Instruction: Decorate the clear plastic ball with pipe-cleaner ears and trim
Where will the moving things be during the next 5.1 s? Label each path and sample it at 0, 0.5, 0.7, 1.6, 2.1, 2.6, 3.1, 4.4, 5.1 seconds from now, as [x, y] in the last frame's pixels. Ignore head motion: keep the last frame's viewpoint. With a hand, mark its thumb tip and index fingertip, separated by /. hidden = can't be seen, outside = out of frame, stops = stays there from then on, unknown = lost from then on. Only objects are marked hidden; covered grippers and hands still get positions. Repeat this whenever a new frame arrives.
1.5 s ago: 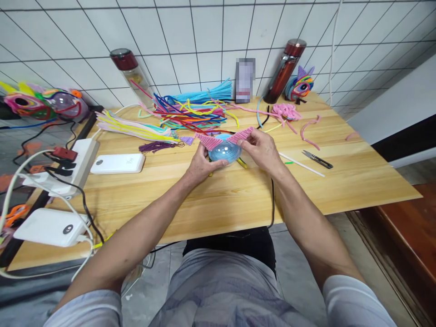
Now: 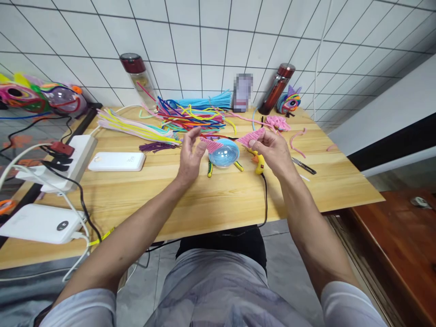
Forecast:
pink pipe-cleaner ear: [252, 138] [229, 156] [226, 166] hidden hidden hidden hidden hidden hidden
yellow hot glue gun: [260, 162] [260, 162] [262, 155] [262, 138] [238, 131] [232, 134] [230, 134] stops
left hand: [207, 145]/[203, 131] [230, 159]/[226, 161] [231, 165]/[228, 169] unknown
right hand: [247, 143]/[253, 147] [260, 161]/[262, 166] [262, 161]/[268, 170] [274, 157]/[268, 155] [259, 154]/[257, 158] [256, 155]/[261, 167] [253, 154]/[258, 164] [252, 152]/[264, 166] [252, 151]/[266, 166]

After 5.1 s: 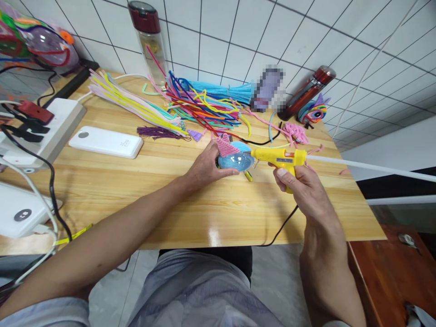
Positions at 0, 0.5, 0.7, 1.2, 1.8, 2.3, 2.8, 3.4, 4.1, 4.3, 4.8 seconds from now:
yellow hot glue gun: [282, 160] [283, 159] [284, 160] [285, 161] [287, 162] [288, 163] [288, 164] [289, 165] [289, 167] stops
right hand: [276, 168]/[285, 187] [277, 168]/[285, 186] [278, 168]/[286, 187] [279, 169]/[287, 188] [280, 171]/[287, 188] [280, 172]/[289, 190] [281, 173]/[289, 191] [281, 174]/[290, 191] [282, 175]/[290, 193] stops

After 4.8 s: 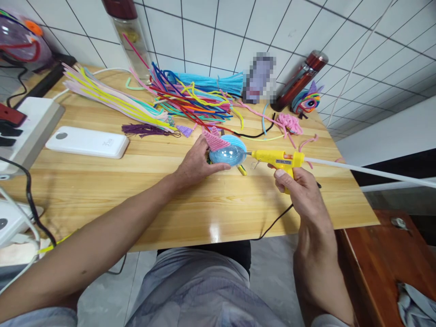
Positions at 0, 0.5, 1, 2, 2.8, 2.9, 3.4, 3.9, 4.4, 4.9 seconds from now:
yellow hot glue gun: [281, 160] [281, 160] [282, 161] [280, 155] [272, 151] stops
right hand: [274, 169]/[283, 186] [274, 170]/[283, 187] [275, 171]/[283, 188] [272, 166]/[274, 180] [264, 162]/[267, 176] stops

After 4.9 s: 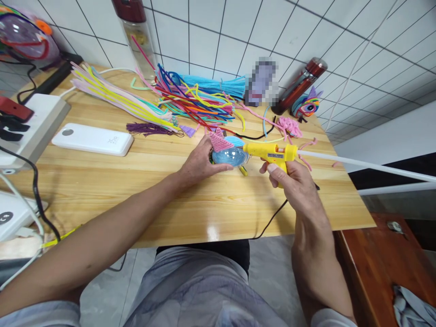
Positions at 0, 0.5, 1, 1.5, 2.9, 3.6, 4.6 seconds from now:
yellow hot glue gun: [274, 153] [273, 153] [277, 155] [275, 154] [283, 161] [282, 165] [278, 160]
right hand: [267, 163]/[269, 178] [265, 163]/[268, 178] [268, 164]/[266, 176] [267, 164]/[266, 176] [275, 169]/[274, 180] [275, 173]/[274, 184] [272, 156]/[274, 170]

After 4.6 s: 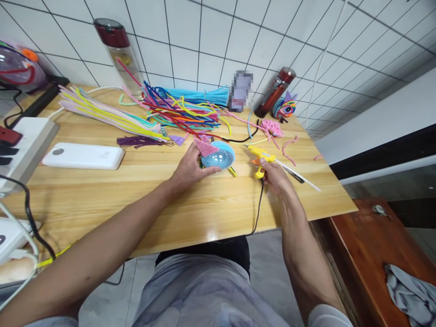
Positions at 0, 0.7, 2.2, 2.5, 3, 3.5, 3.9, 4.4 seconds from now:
pink pipe-cleaner ear: [206, 139] [206, 139] [240, 142] [243, 137] [255, 133] [254, 133] [252, 133] [250, 134]
yellow hot glue gun: [262, 159] [254, 160] [253, 174] stops
left hand: [220, 169]/[212, 145] [217, 165]/[209, 144] [225, 134]/[226, 135] [229, 137]/[227, 142] [249, 140]/[239, 138] [250, 141]/[239, 142] [248, 141]/[238, 144] [246, 143]/[235, 146]
right hand: [256, 156]/[260, 169] [248, 173]/[255, 169] [238, 144]/[241, 147] [239, 142]/[242, 143] [253, 138]/[255, 149] [257, 138]/[255, 148] [253, 139]/[249, 145] [253, 139]/[250, 148]

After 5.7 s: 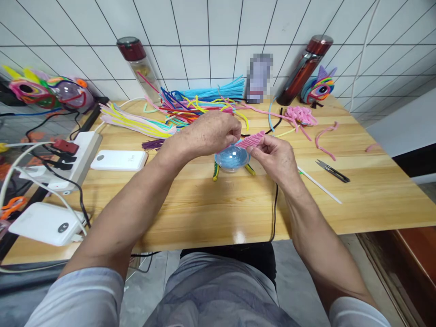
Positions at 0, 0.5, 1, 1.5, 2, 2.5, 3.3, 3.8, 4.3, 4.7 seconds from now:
right hand: [243, 147]/[251, 152] [243, 147]/[251, 154] [251, 148]/[253, 150] [254, 151]/[254, 152] stops

